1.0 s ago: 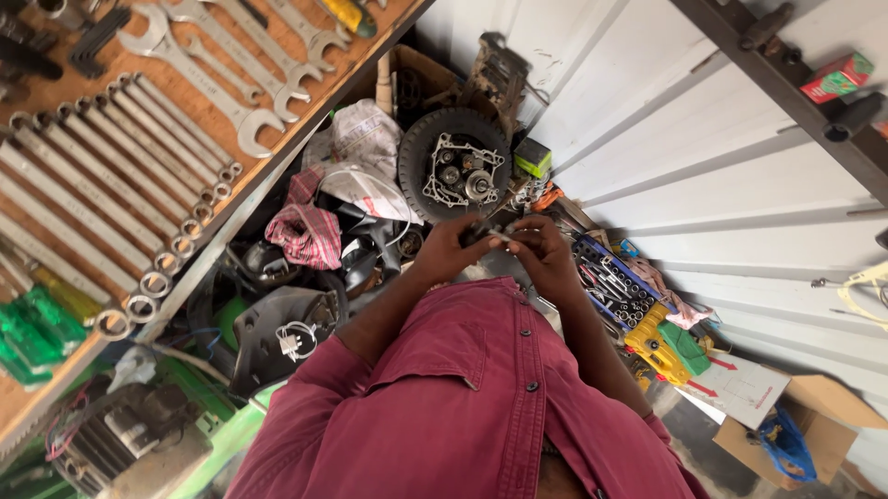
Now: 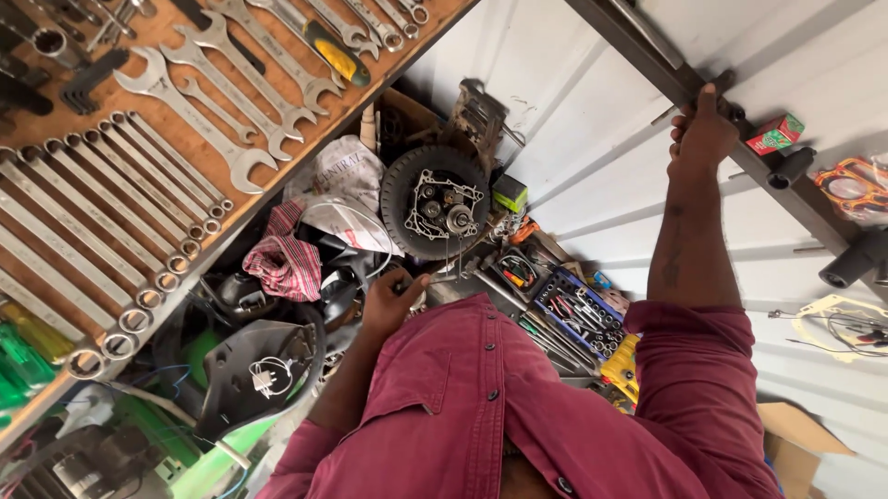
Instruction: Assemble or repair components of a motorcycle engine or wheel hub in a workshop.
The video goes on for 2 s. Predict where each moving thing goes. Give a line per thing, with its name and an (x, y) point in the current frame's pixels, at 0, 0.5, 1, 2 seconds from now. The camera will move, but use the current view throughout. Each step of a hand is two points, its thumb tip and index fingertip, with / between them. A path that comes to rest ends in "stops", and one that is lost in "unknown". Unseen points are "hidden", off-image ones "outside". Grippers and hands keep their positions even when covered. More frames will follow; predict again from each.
dark metal T-shaped puller tool: (717, 87) (706, 85) (689, 84) (729, 82)
right hand: (713, 81)/(685, 108) (707, 88)/(686, 105) (684, 87)/(675, 115) (722, 80)/(740, 93)

